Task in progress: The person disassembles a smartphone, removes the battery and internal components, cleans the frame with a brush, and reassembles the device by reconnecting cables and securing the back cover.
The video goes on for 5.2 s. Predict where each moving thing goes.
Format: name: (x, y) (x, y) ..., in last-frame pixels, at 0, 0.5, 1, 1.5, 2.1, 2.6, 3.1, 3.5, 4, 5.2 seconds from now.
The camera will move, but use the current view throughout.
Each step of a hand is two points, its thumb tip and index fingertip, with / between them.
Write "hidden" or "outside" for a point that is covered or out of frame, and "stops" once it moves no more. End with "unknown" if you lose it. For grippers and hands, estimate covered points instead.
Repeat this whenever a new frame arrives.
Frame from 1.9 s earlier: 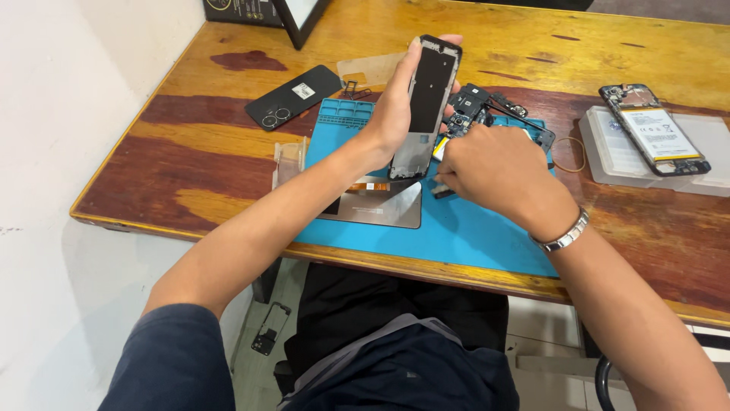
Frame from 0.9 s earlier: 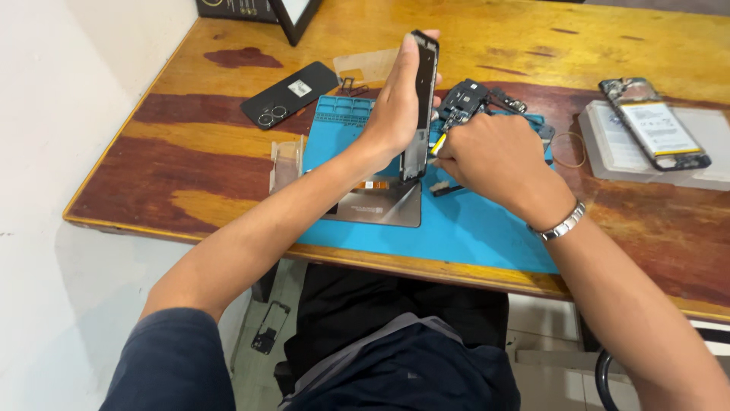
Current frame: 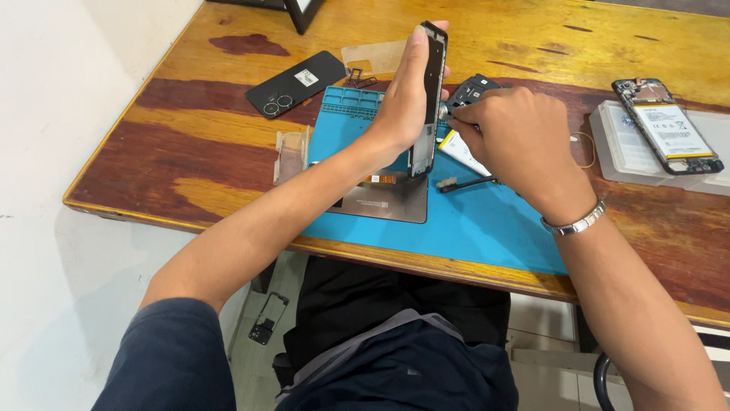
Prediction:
phone mid-frame: (429, 100) (427, 101) (428, 101) (428, 101) (429, 102) (437, 103) (432, 102) (432, 103) (434, 102) (451, 107)
small thin metal scraping tool: (448, 112) (448, 108) (448, 107) (447, 107) (449, 105) (461, 72) (453, 101) (451, 114) (453, 103) (489, 46)
left hand: (414, 37)/(445, 25) (410, 37)/(442, 26) (412, 38)/(444, 27) (412, 36)/(445, 25) (414, 36)/(447, 25) (427, 41)/(458, 25) (418, 36)/(451, 23) (418, 39)/(451, 25) (420, 40)/(450, 28) (443, 49)/(480, 24)
right hand: (454, 126)/(460, 121) (455, 121)/(465, 118) (452, 116)/(464, 114) (449, 119)/(460, 112) (450, 117)/(464, 112) (467, 81)/(482, 88) (458, 110)/(467, 105) (457, 122)/(472, 125) (459, 112)/(469, 112) (500, 56)/(505, 64)

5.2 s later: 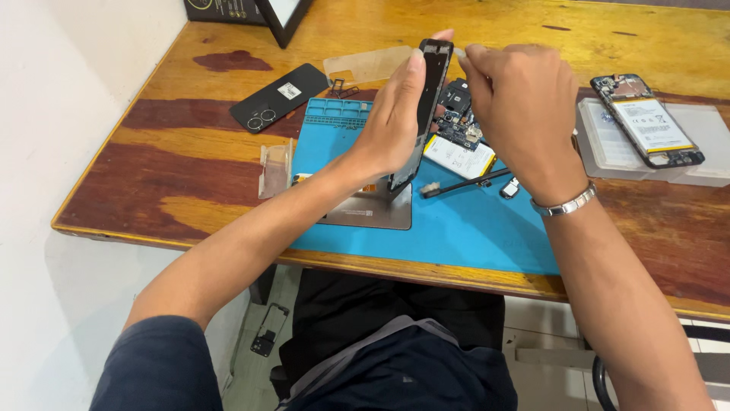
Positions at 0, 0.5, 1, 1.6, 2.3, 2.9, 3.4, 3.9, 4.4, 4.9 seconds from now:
phone mid-frame: (425, 114) (424, 113) (427, 114) (440, 110) (429, 111) (420, 113) (418, 113) (427, 116) (415, 104) (419, 105)
small thin metal scraping tool: (459, 53) (455, 49) (457, 48) (462, 68) (443, 107) (428, 135) (424, 148) (424, 163) (421, 179) (419, 177)
left hand: (412, 59)/(448, 32) (409, 57)/(446, 33) (413, 55)/(449, 32) (440, 78)/(459, 36) (422, 75)/(440, 44) (412, 70)/(429, 35) (413, 70)/(414, 32) (422, 71)/(440, 38) (390, 47)/(437, 31) (396, 51)/(444, 33)
right hand: (470, 62)/(476, 69) (459, 53)/(460, 59) (464, 55)/(475, 74) (471, 75)/(482, 86) (451, 112)/(448, 107) (445, 141)/(438, 138) (434, 157)/(432, 151) (435, 173)/(430, 167) (440, 182)/(434, 176) (437, 180)/(434, 173)

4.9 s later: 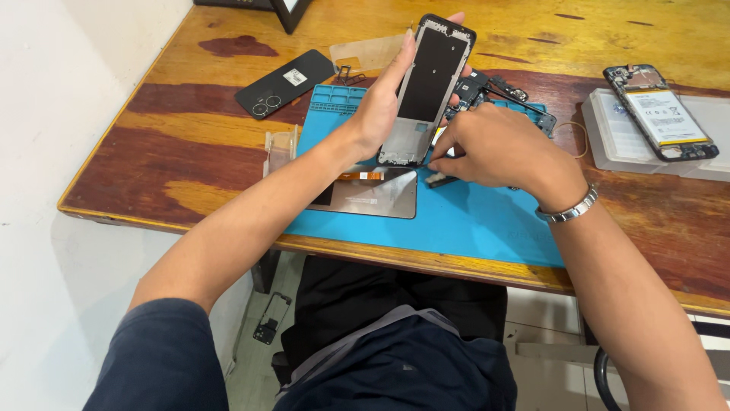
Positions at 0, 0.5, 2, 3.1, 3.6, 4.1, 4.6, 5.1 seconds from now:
phone mid-frame: (427, 91) (429, 92) (428, 92) (427, 90) (423, 90) (427, 102) (437, 106) (434, 104)
small thin metal scraping tool: (424, 166) (426, 165) (391, 166) (393, 150) (403, 106) (426, 69) (446, 39) (445, 40)
left hand: (404, 34)/(454, 17) (407, 36)/(455, 16) (408, 38)/(460, 23) (405, 40)/(456, 33) (401, 41)/(449, 24) (418, 47)/(464, 31) (424, 53)/(474, 32) (412, 63)/(459, 33)
right hand: (442, 169)/(440, 162) (444, 171)/(438, 164) (407, 170)/(402, 162) (398, 154)/(401, 154) (413, 114)/(419, 120) (430, 75)/(431, 97) (456, 49)/(446, 80) (455, 47)/(447, 84)

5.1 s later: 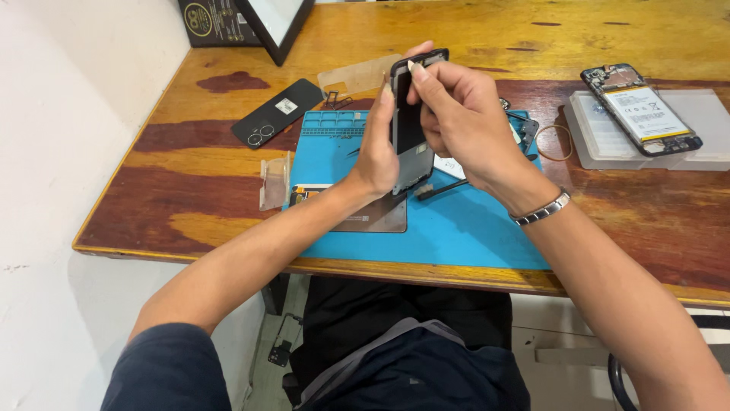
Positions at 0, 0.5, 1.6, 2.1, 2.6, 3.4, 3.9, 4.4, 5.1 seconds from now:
phone mid-frame: (409, 123) (412, 123) (412, 127) (407, 117) (406, 115) (356, 91) (346, 87) (362, 93) (403, 116)
small black cleaning brush: (449, 187) (449, 187) (449, 187) (449, 187) (449, 187) (449, 187) (449, 187) (415, 129) (388, 78)
small thin metal scraping tool: (411, 65) (408, 67) (406, 102) (389, 141) (382, 173) (406, 157) hidden hidden hidden
left hand: (382, 88)/(426, 57) (384, 92)/(427, 57) (390, 85)/(434, 61) (380, 78)/(424, 48) (380, 74)/(424, 51) (315, 29)/(386, 40) (290, 23)/(372, 31) (323, 42)/(383, 43) (363, 60)/(413, 25)
right hand: (420, 71)/(418, 104) (417, 73)/(416, 105) (413, 106)/(419, 114) (400, 147)/(408, 149) (395, 177)/(397, 174) (414, 167)/(412, 156) (432, 185)/(436, 176) (416, 125)/(412, 127) (415, 89)/(408, 47)

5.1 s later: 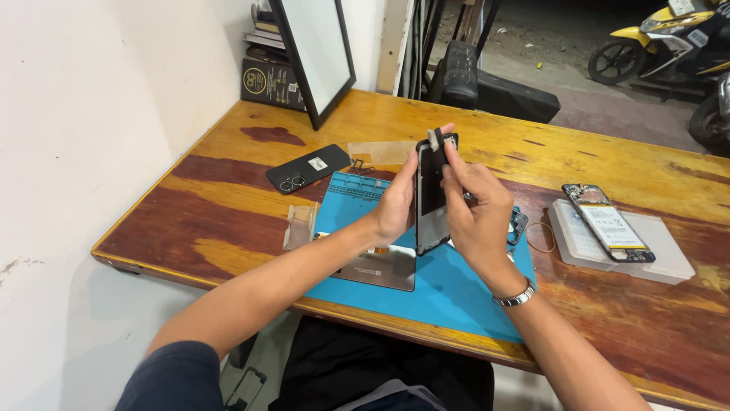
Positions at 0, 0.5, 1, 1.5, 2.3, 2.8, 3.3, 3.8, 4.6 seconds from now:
phone mid-frame: (432, 193) (433, 198) (421, 181) (359, 133) (396, 181) (395, 181) (397, 181) (400, 181) (411, 184)
small black cleaning brush: (446, 167) (433, 175) (428, 174) (425, 192) (406, 236) (423, 234) (452, 175) (462, 161) (452, 160)
left hand: (411, 147)/(450, 129) (408, 155)/(440, 131) (386, 133)/(422, 113) (318, 95)/(357, 75) (379, 124)/(434, 155) (378, 124)/(430, 155) (382, 125)/(428, 148) (388, 127)/(437, 158) (399, 136)/(444, 163)
right hand: (446, 175)/(447, 145) (434, 179)/(432, 151) (426, 186)/(418, 158) (432, 198)/(415, 179) (398, 231)/(410, 242) (423, 233)/(456, 243) (459, 174)/(481, 189) (469, 160)/(485, 180) (457, 159)/(470, 174)

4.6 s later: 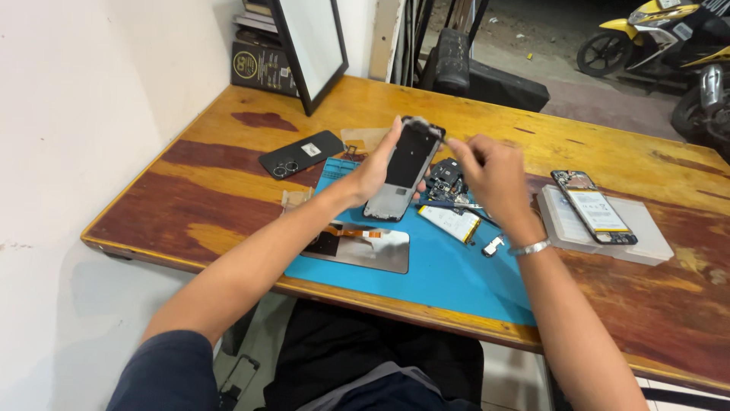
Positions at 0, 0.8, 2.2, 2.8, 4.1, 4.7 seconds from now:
phone mid-frame: (405, 169) (393, 167) (367, 134) (359, 131) (374, 140) (396, 143)
display panel with orange flex cable: (355, 247) (355, 247) (358, 248) (367, 239) (428, 171) (440, 172)
small black cleaning brush: (447, 142) (425, 190) hidden hidden (448, 229) (448, 229)
left hand: (393, 120)/(437, 148) (379, 111)/(424, 136) (331, 91)/(382, 98) (326, 85)/(376, 95) (344, 94)/(397, 108) (358, 95)/(414, 103)
right hand: (451, 143)/(463, 159) (423, 192)/(453, 204) (395, 278)/(403, 233) (401, 272)/(420, 239) (411, 192)/(440, 121) (422, 189)/(440, 129)

